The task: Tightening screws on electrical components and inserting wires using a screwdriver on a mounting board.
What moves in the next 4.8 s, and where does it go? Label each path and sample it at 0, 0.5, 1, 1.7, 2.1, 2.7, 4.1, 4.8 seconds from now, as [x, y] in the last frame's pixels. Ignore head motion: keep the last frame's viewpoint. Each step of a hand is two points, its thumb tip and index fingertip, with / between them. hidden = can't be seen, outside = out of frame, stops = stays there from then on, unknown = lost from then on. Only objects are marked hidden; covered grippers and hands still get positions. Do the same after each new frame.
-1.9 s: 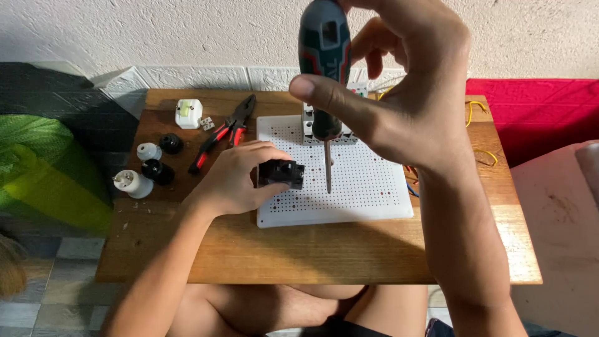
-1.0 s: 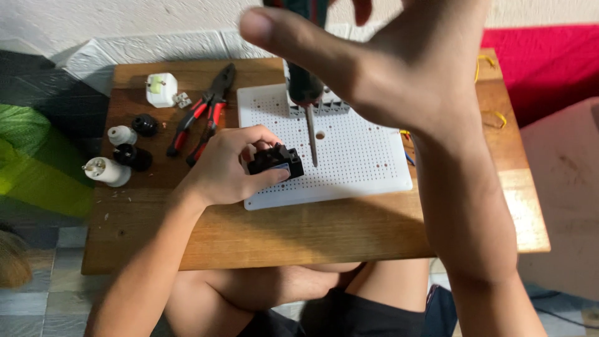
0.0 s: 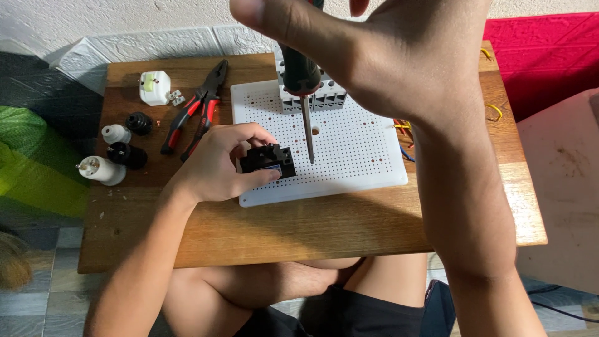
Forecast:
green-handled screwdriver: [299, 62] [273, 68] [266, 73] [263, 79] [274, 74] [275, 75] [267, 65] [272, 54]
black circuit breaker: [268, 162] [268, 170] [267, 171] [269, 170] [267, 170] [269, 170] [276, 175] [276, 173]
left hand: [276, 177]/[276, 153] [277, 185]/[278, 164] [276, 187]/[278, 167] [276, 185]/[279, 167] [276, 186]/[277, 170] [279, 186]/[281, 168] [299, 185]/[301, 172] [298, 185]/[299, 168]
right hand: [237, 29]/[285, 40] [219, 8]/[275, 25] [215, 21]/[276, 7] [211, 57]/[274, 37] [219, 56]/[286, 41] [229, 35]/[296, 30] [213, 46]/outside [222, 33]/outside

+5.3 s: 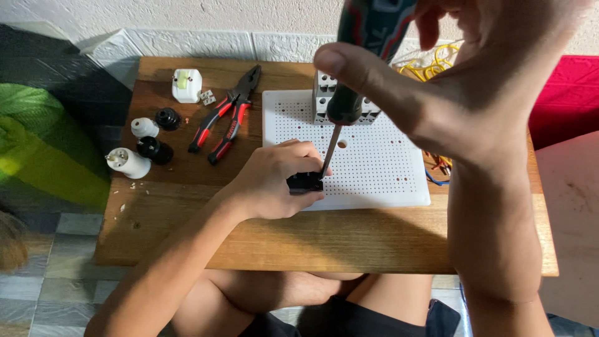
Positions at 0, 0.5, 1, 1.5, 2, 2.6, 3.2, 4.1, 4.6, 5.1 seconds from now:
green-handled screwdriver: [360, 73] [361, 76] [348, 77] [337, 74] [364, 101] [355, 127] [353, 127] [384, 128] [347, 136] [360, 111]
left hand: [323, 196]/[324, 180] [319, 195]/[317, 182] [320, 194]/[320, 181] [324, 194]/[325, 178] [322, 202]/[316, 188] [325, 204]/[319, 182] [324, 206]/[322, 181] [333, 220]/[337, 169] [322, 222]/[341, 180] [316, 206]/[335, 191]
right hand: [301, 64]/[361, 40] [322, 109]/[348, 98] [342, 143]/[363, 133] [363, 80]/[411, 40] [338, 105]/[391, 3] [330, 179]/[358, 36] [327, 116]/[369, 37] [332, 155]/[333, 49] [319, 170]/[313, 77] [363, 93]/[341, 8]

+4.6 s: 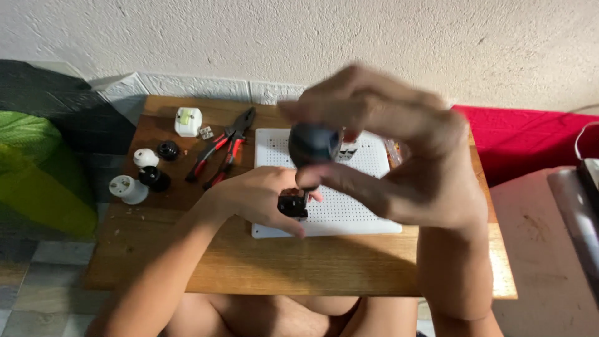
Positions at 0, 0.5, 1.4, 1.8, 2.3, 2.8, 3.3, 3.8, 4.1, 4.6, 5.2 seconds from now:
green-handled screwdriver: [314, 154] [322, 138] [316, 142] [311, 150] [304, 159] [315, 141] [314, 136] [313, 130] [319, 135] [338, 140] [293, 109]
left hand: [303, 236]/[321, 201] [298, 224]/[315, 210] [293, 221]/[307, 218] [297, 219]/[307, 215] [298, 218]/[309, 215] [295, 218]/[308, 214] [292, 217]/[303, 213] [292, 217]/[304, 214] [290, 216]/[303, 212] [289, 218]/[298, 213] [287, 216]/[296, 213]
right hand: [295, 179]/[290, 116] [322, 126]/[309, 75] [292, 161]/[292, 95] [309, 150]/[289, 89] [309, 152]/[272, 104] [268, 150]/[294, 83] [264, 144]/[291, 85] [269, 127]/[284, 65] [278, 119]/[291, 67] [299, 163]/[305, 142] [307, 177]/[313, 159]

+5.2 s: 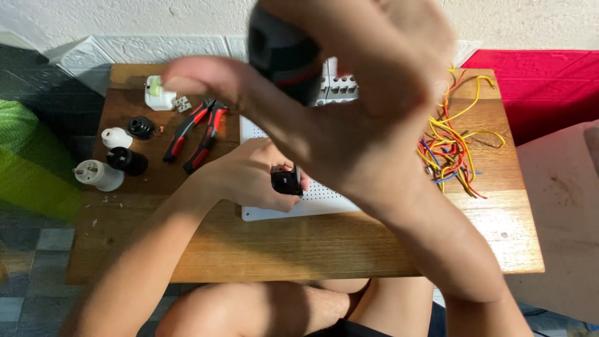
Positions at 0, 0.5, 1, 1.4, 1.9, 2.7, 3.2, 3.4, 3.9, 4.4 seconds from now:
green-handled screwdriver: [287, 70] [321, 105] [357, 105] [347, 84] [358, 123] [309, 156] [314, 154] [299, 162] [306, 165] [321, 172]
black circuit breaker: [285, 182] [295, 184] [301, 195] [299, 196] [287, 208] [289, 201] stops
left hand: [286, 200]/[297, 195] [300, 201]/[309, 193] [305, 212]/[317, 207] [304, 214]/[316, 208] [315, 199]/[324, 196] [304, 215]/[317, 204] stops
right hand: [309, 151]/[314, 130] [346, 120]/[370, 48] [285, 90]/outside [350, 110]/[328, 14] [421, 80]/[397, 30] [319, 122]/[285, 35] [292, 121]/[285, 39] [329, 123]/[262, 17] [248, 157]/[272, 67] [325, 168]/[286, 78]

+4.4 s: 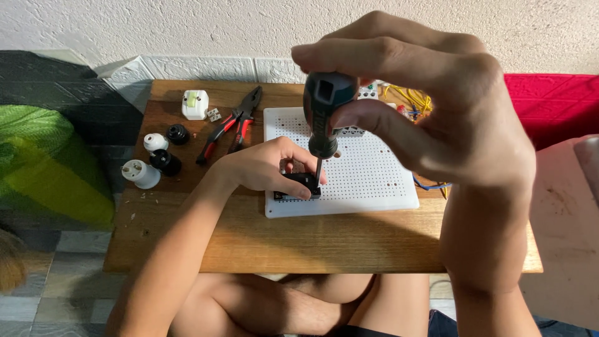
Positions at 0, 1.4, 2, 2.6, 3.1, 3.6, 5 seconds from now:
green-handled screwdriver: [327, 117] [336, 111] [334, 115] [318, 111] [325, 101] [333, 107] [310, 108]
black circuit breaker: [297, 185] [307, 179] [306, 177] stops
left hand: [311, 198]/[322, 187] [324, 195]/[319, 192] [326, 194]/[320, 189] [322, 194]/[318, 189] stops
right hand: [329, 111]/[306, 58] [293, 133]/[285, 76] [302, 160]/[302, 102] [285, 127]/[295, 83] [302, 106]/[314, 60] [306, 154]/[306, 69] [273, 119]/[293, 63]

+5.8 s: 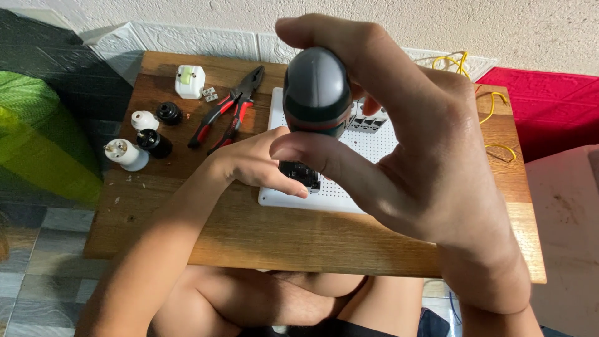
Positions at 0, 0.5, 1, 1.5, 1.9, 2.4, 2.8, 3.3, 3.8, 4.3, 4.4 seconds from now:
green-handled screwdriver: [316, 101] [318, 102] [327, 93] [327, 89] [331, 90] [350, 80] [348, 80] [436, 57] [391, 46] [356, 65] [350, 64]
white perforated mounting board: [335, 159] [335, 159] [335, 159] [335, 159] [339, 158] [349, 151] [353, 168] [370, 159] [367, 155] [348, 156] [347, 153]
left hand: [301, 194]/[301, 146] [273, 198]/[292, 170] [259, 184]/[312, 178] [260, 180]/[309, 180] [261, 175]/[317, 167] [313, 190]/[322, 164] [313, 188]/[321, 167] [313, 189]/[324, 162] [305, 163]/[305, 134] [276, 110]/[281, 111] [263, 101]/[268, 100]
right hand: [292, 118]/[320, 36] [290, 127]/[318, 44] [292, 107]/[315, 26] [292, 109]/[314, 32] [281, 119]/[301, 37] [302, 107]/[328, 25] [294, 78]/[329, 21] [371, 34]/outside [358, 91]/[390, 59] [363, 91]/[361, 70] [355, 91]/[359, 71]

